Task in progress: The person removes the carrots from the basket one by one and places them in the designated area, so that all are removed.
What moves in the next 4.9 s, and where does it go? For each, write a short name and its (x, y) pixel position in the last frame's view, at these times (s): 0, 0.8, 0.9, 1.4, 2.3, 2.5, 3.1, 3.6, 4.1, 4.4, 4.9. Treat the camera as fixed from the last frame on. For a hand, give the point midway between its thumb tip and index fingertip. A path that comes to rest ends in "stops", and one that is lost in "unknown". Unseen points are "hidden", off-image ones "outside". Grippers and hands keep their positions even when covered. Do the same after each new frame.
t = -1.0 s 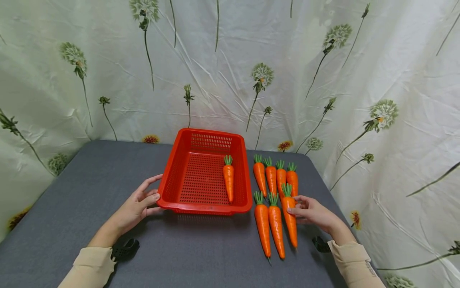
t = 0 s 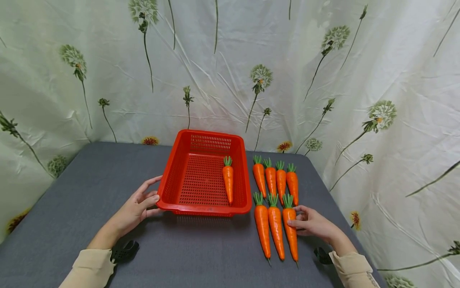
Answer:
right hand: (288, 218) (287, 221) (288, 221) (289, 220) (290, 213) (289, 209) (282, 194) (271, 179) (258, 168) (250, 163) (239, 156)

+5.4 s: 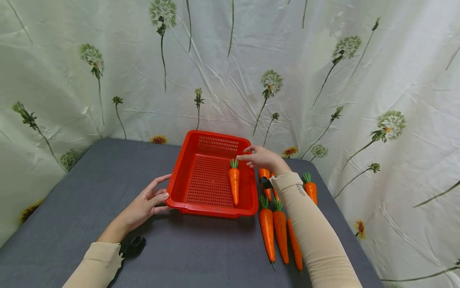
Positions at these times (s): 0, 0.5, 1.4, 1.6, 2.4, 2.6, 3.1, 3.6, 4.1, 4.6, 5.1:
orange carrot with green top: (234, 182) (234, 182) (229, 182) (226, 182) (224, 184) (224, 183) (221, 174) (230, 170) (243, 168) (261, 175) (277, 186)
right hand: (238, 155) (228, 161) (225, 168) (224, 173) (220, 178) (220, 177) (216, 169) (224, 163) (240, 157) (260, 163) (276, 174)

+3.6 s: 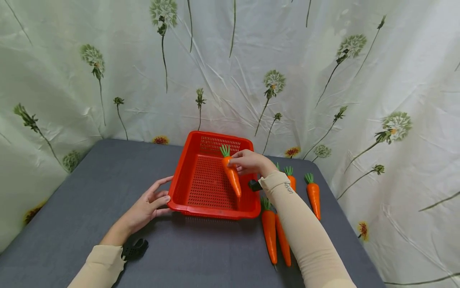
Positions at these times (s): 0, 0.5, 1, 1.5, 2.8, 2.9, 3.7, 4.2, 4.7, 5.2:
orange carrot with green top: (231, 171) (245, 169) (263, 176) (279, 188) (312, 214) (313, 215) (316, 230) (314, 234) (314, 234) hidden
right hand: (226, 164) (242, 159) (262, 165) (278, 176) (313, 202) (314, 205) (317, 218) (313, 223) (312, 224) unknown

